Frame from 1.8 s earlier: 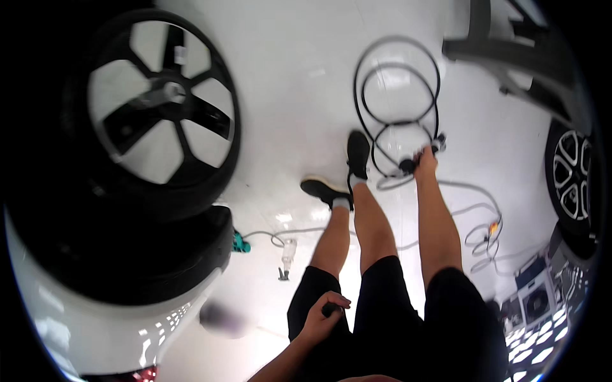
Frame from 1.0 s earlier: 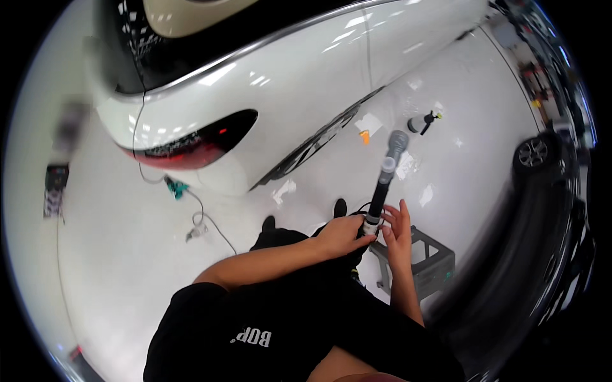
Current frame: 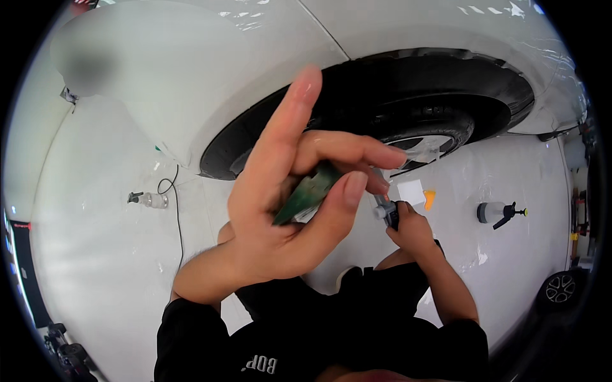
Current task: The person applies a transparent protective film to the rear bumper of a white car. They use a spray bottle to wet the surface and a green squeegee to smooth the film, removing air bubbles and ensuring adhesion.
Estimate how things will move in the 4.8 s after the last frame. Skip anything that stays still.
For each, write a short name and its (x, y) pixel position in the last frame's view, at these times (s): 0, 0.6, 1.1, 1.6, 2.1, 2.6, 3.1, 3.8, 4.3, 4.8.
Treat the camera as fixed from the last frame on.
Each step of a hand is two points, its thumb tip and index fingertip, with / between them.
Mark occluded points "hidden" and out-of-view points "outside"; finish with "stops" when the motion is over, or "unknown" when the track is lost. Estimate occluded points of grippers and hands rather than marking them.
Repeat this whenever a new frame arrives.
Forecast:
grey hose spray gun: (384, 205) (359, 202) (398, 174) (358, 135) (382, 113) (361, 115) (467, 198) (441, 266) stops
green squeegee: (306, 194) (347, 114) (326, 175) (245, 150) (299, 189) (269, 154) (157, 31) hidden hidden hidden
transparent protective film: (402, 24) outside outside outside outside outside outside outside stops
left hand: (345, 181)/(313, 68) (394, 77)/(364, 46) (363, 9)/(351, 31) outside unknown
right hand: (390, 230)/(399, 211) (375, 230)/(383, 214) (396, 225)/(414, 202) (369, 206)/(392, 186) (371, 188)/(409, 171) (364, 184)/(399, 168) (445, 228)/(457, 221) (460, 30)/outside (386, 49)/outside (382, 45)/outside

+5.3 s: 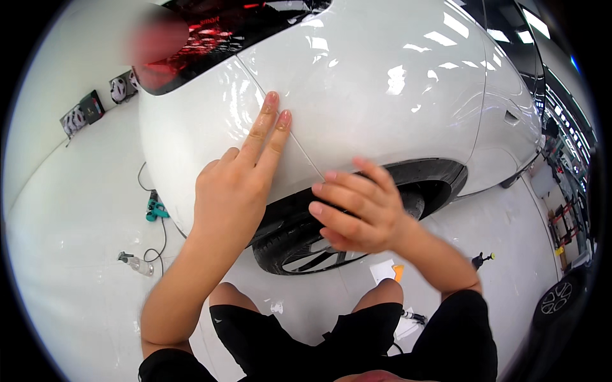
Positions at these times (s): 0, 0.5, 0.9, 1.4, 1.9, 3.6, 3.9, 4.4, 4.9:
green squeegee: hidden (305, 246) (459, 31) (228, 91) (250, 159) (308, 181) (360, 213) (347, 177) hidden
left hand: (255, 165)/(284, 117) (304, 179)/(304, 125) (286, 149)/(289, 103) (197, 142)/(178, 107) (214, 155)/(191, 108) (261, 180)/(288, 167) (278, 181)/(297, 178) (272, 184)/(284, 176) (257, 193)/(273, 185)
right hand: (318, 229)/(313, 212) (311, 238)/(316, 214) (449, 33)/(451, 16) (305, 78)/(298, 56) (287, 164)/(275, 147) (320, 187)/(318, 168) (357, 211)/(367, 192) (326, 198)/(344, 182) (454, 53)/(457, 64)

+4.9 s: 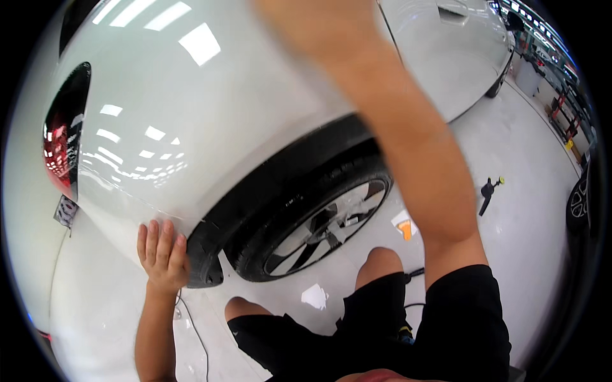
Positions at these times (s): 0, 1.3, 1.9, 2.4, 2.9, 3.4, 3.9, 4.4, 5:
green squeegee: hidden (333, 78) (366, 114) (376, 90) (364, 78) (230, 160) (338, 110) (305, 30) (162, 55)
left hand: (182, 246)/(186, 236) (191, 243)/(194, 238) (194, 243)/(196, 237) (182, 245)/(193, 230) (175, 245)/(181, 227) (169, 248)/(167, 228) (173, 248)/(171, 228) (147, 228)/(121, 201) (143, 218)/(123, 183)
right hand: outside (358, 64)/(342, 55) (375, 91)/(364, 84) (387, 84)/(374, 76) (379, 78)/(367, 69) (253, 172)/(261, 152) (354, 111)/(369, 102) outside/(313, 10) (119, 21)/(160, 9)

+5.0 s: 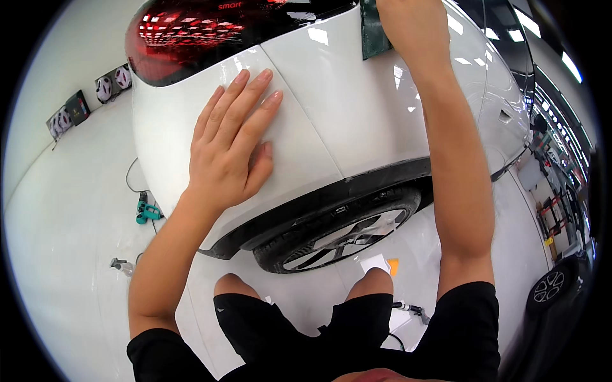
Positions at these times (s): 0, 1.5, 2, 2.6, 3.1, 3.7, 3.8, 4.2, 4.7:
green squeegee: (374, 29) (462, 84) (279, 125) (488, 111) (446, 54) (478, 114) (477, 113) (478, 107) (479, 114)
left hand: (255, 144)/(277, 94) (252, 129)/(255, 74) (245, 132)/(247, 82) (247, 172)/(239, 118) (235, 173)/(224, 118) (233, 182)/(214, 127) (233, 169)/(218, 122) (397, 67)/(430, 59) (384, 67)/(419, 57)
right hand: outside (466, 38)/(471, 51) (286, 138)/(300, 125) (504, 84)/(504, 91) (446, 71)/(444, 79) (494, 92)/(487, 102) (492, 92)/(485, 101) (487, 93)/(481, 97) (491, 98)/(490, 95)

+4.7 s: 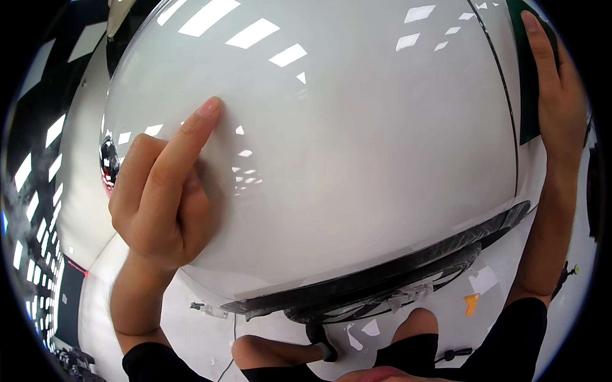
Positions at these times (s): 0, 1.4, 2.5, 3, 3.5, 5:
grey hose spray gun: (461, 352) (461, 352) (461, 352) (487, 351) (490, 354) (526, 274)
transparent protective film: (335, 148) (335, 148) (335, 148) (335, 148) (335, 148) (316, 236)
left hand: (176, 176)/(206, 104) (177, 160)/(208, 100) unknown
right hand: (528, 29)/(527, 24) (525, 31)/(525, 28) outside (456, 344)/(453, 350) (475, 358)/(473, 358) outside/(528, 341)

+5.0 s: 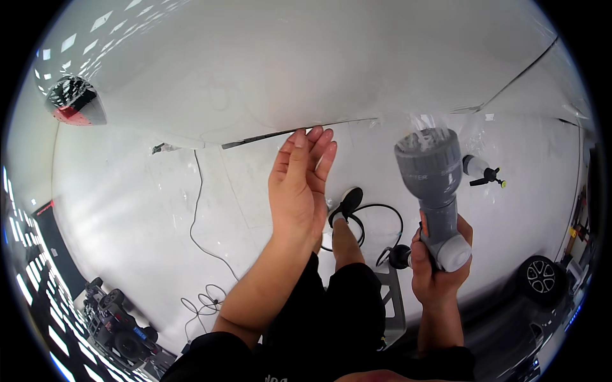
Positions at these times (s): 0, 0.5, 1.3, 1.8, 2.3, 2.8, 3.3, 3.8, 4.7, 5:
grey hose spray gun: (437, 201) (416, 204) (414, 177) (393, 170) (383, 176) (383, 178) (388, 184) (403, 182) (394, 171) (420, 172)
transparent protective film: (311, 86) (305, 78) (323, 73) (391, 93) (360, 118) (382, 105) (335, 101) (303, 111) (304, 113) (368, 94)
left hand: (297, 137)/(308, 130) (302, 133)/(314, 125) (313, 131)/(322, 126) (308, 136)/(319, 130) (308, 146)/(315, 134) (300, 148)/(316, 132) (311, 151)/(321, 144) (317, 155)/(327, 144) (281, 161)/(292, 133) (404, 151)/(407, 115)
right hand: (410, 246)/(441, 210) (387, 249)/(416, 219) (417, 206)/(428, 178) (400, 195)/(406, 172) (382, 203)/(394, 182) (385, 205)/(395, 182) (389, 211)/(398, 186) (394, 204)/(404, 183) (384, 197)/(399, 179) (406, 195)/(422, 182)

